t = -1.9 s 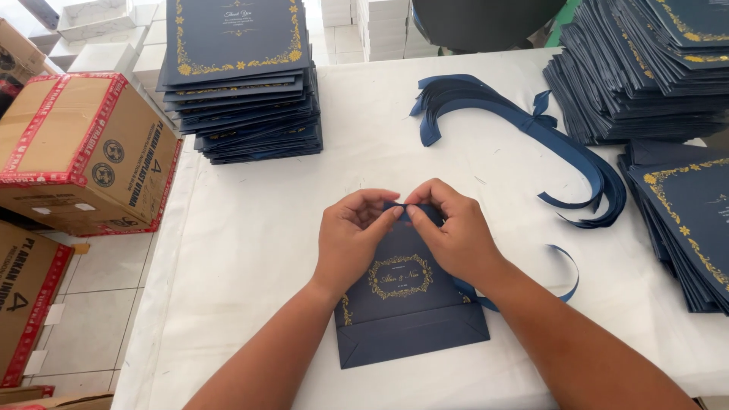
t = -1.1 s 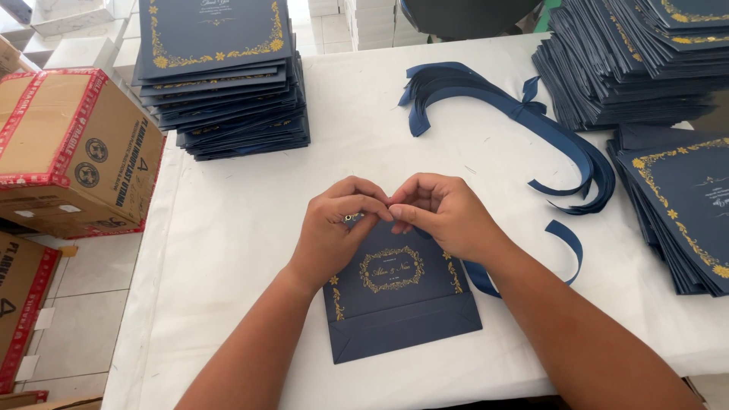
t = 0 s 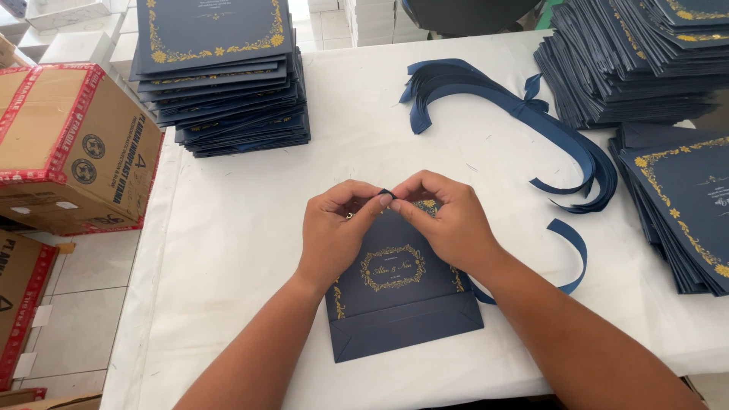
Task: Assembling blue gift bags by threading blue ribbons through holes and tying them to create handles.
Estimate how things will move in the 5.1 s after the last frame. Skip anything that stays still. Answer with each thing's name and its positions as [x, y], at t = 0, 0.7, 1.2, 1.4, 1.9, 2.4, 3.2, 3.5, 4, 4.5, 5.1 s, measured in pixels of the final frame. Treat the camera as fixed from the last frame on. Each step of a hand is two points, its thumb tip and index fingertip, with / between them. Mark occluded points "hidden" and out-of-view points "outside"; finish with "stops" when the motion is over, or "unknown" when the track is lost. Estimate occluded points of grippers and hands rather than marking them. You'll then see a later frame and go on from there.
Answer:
navy gift bag with gold floral print: [394, 272] [394, 272] [394, 272] [394, 272] [394, 272] [394, 272] [395, 289] [385, 307] [392, 304] stops
single blue satin ribbon: [481, 295] [479, 298] [479, 297] [481, 296] [562, 290] [479, 295] [496, 308] [487, 319] stops
left hand: [390, 196]/[387, 195] [387, 195]/[383, 192] [392, 210]/[391, 192] [398, 221]/[395, 202] [389, 200]/[389, 199] [392, 204]/[387, 200] [381, 252]/[371, 221] [363, 228]/[365, 235] [381, 236]/[375, 229] stops
right hand: [391, 203]/[394, 200] [393, 197]/[391, 202] [399, 204]/[397, 210] [398, 213]/[397, 220] [391, 216]/[396, 199] [397, 205]/[398, 205] [405, 218]/[415, 221] [382, 229]/[392, 234] stops

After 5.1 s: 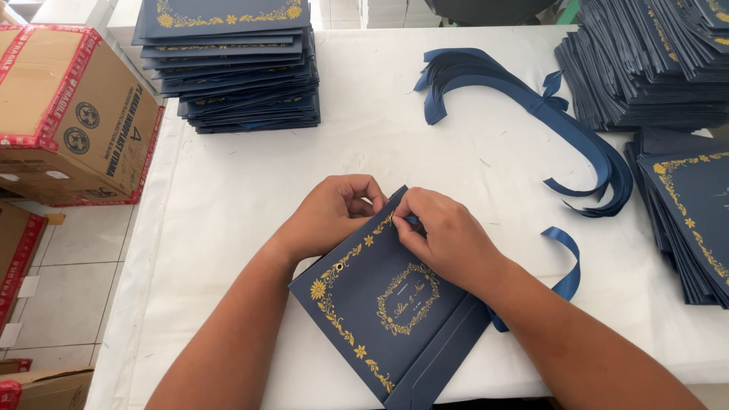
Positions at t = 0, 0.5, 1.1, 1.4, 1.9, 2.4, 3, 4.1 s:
navy gift bag with gold floral print: [404, 298] [407, 299] [408, 292] [411, 290] [401, 301] [392, 302] [395, 305] [460, 293]
single blue satin ribbon: [499, 322] [498, 322] [498, 321] [495, 310] [475, 296] [474, 290] [404, 190] [391, 198]
left hand: [395, 230]/[382, 220] [391, 230]/[393, 202] [389, 222]/[393, 177] [392, 215]/[392, 170] [357, 190]/[357, 157] [347, 174]/[356, 150] [413, 218]/[398, 207] [311, 133]/[361, 124]
right hand: [395, 217]/[405, 222] [393, 218]/[401, 222] [397, 213]/[399, 216] [394, 222]/[401, 174] [413, 201]/[411, 197] [397, 233]/[411, 215] [412, 186]/[420, 194] [404, 242]/[431, 172]

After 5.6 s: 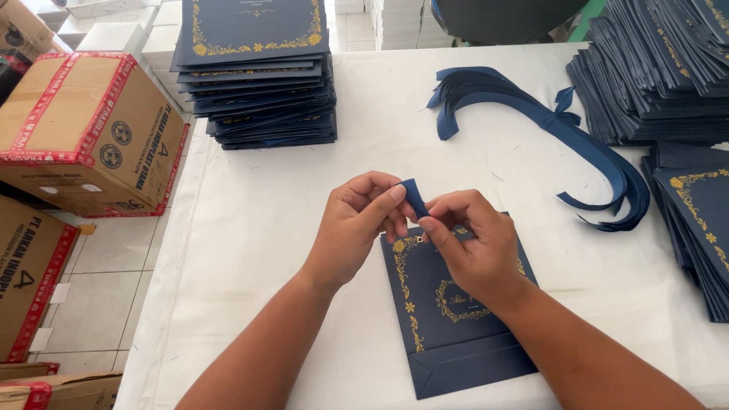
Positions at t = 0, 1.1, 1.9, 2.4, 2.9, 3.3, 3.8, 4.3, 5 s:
navy gift bag with gold floral print: [465, 303] [465, 303] [465, 303] [465, 303] [465, 303] [465, 303] [465, 303] [465, 303] [477, 292]
single blue satin ribbon: [416, 199] [442, 228] [456, 257] [460, 263] [457, 266] [426, 215] [440, 245] [440, 242] [554, 256]
left hand: [404, 188]/[412, 192] [416, 193]/[424, 187] [426, 218]/[427, 199] [430, 233]/[431, 209] [427, 216]/[431, 208] [422, 203]/[430, 201] [421, 201]/[420, 194] [424, 196]/[423, 193] [424, 256]/[419, 235]
right hand: [426, 217]/[434, 217] [409, 221]/[422, 201] [427, 216]/[427, 222] [427, 229]/[424, 234] [423, 229]/[422, 226] [419, 215]/[417, 213] [428, 205]/[419, 208] [426, 204]/[425, 204] outside

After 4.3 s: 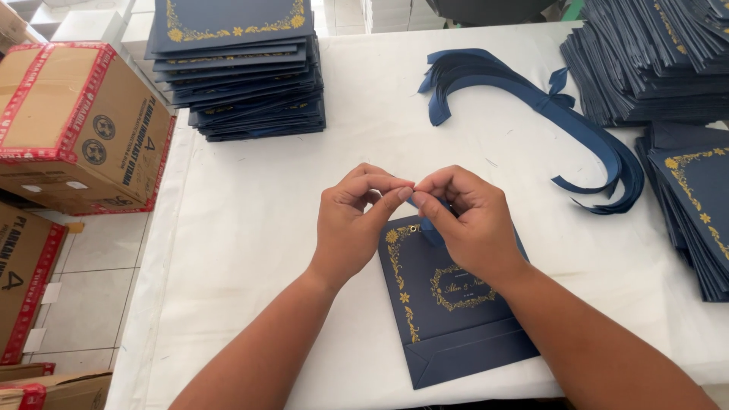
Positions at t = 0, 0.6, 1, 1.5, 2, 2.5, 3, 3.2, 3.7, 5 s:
navy gift bag with gold floral print: [464, 292] [471, 283] [458, 274] [457, 281] [449, 283] [445, 281] [440, 280] [437, 278] [435, 288] [448, 319]
single blue satin ribbon: [432, 232] [548, 244] [453, 240] [473, 206] [473, 210] [466, 219] [459, 216] [454, 213] [432, 293] [419, 258]
left hand: [413, 186]/[413, 182] [416, 246]/[410, 226] [418, 232]/[418, 205] [388, 218]/[426, 213] [390, 231]/[429, 226] [405, 259]/[423, 235] [404, 250]/[417, 225] [399, 243]/[414, 220] [385, 224]/[405, 192] [363, 233]/[344, 246]
right hand: [417, 194]/[416, 193] outside [435, 229]/[440, 233] [434, 230]/[440, 234] [432, 238]/[438, 241] [424, 254]/[427, 254] [415, 251]/[419, 252] [409, 249]/[412, 241] [420, 214]/[423, 215] [412, 232]/[428, 235]

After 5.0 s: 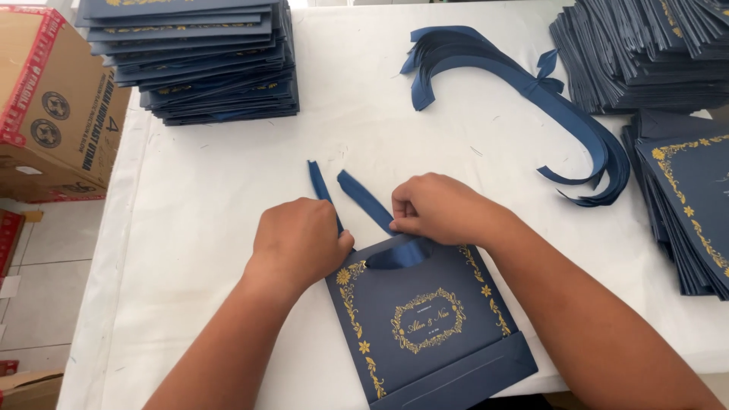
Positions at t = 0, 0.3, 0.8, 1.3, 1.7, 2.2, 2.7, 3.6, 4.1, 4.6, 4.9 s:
navy gift bag with gold floral print: [427, 320] [415, 325] [402, 331] stops
single blue satin ribbon: [399, 254] [398, 249] [393, 247] [387, 246] [389, 247] [386, 245] [386, 253] [379, 216] [387, 210] [391, 209] [391, 215]
left hand: [339, 227]/[318, 241] [334, 224]/[325, 227] [348, 203]/[336, 212] [345, 192]/[332, 205] [353, 209]/[330, 226] [340, 211]/[330, 219] [364, 184]/[349, 180] [364, 176]/[364, 173] [368, 170]/[374, 178] [368, 169]/[370, 154] [374, 189]/[372, 166]
right hand: [391, 226]/[408, 229] [390, 197]/[408, 207] [394, 206]/[405, 210] [403, 182]/[405, 187] [406, 208]/[418, 216] [401, 204]/[408, 212] [385, 181]/[394, 171] [373, 169]/[375, 184] [377, 165]/[379, 148] [378, 157]/[372, 167] [369, 175]/[367, 184]

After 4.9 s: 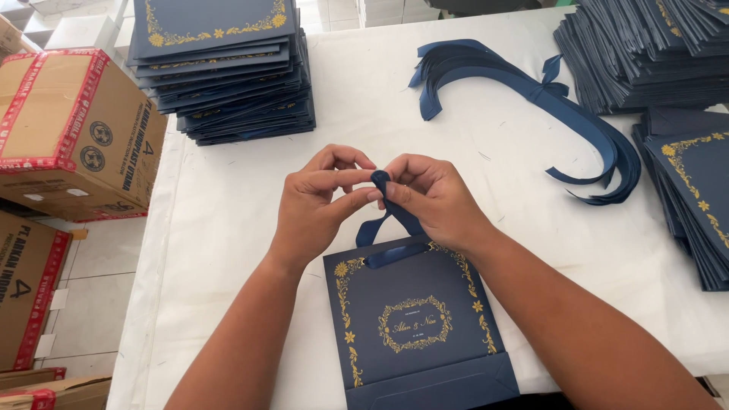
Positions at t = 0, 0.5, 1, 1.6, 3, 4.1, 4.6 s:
navy gift bag with gold floral print: [415, 327] [415, 327] [415, 327] [415, 327] [415, 327] [394, 277] [380, 285]
single blue satin ribbon: [400, 216] [392, 220] [387, 217] [396, 218] [362, 227] [358, 198] [340, 209]
left hand: [383, 193]/[380, 172] [372, 179]/[377, 174] [355, 164]/[363, 156] [367, 178]/[379, 164] [341, 151]/[350, 151] [350, 175]/[347, 186] [330, 208]/[338, 214]
right hand: [378, 180]/[376, 189] [369, 190]/[364, 194] [368, 189]/[363, 195] [379, 185]/[372, 192] [361, 204]/[362, 200] [365, 195]/[351, 186] [350, 207]/[332, 197]

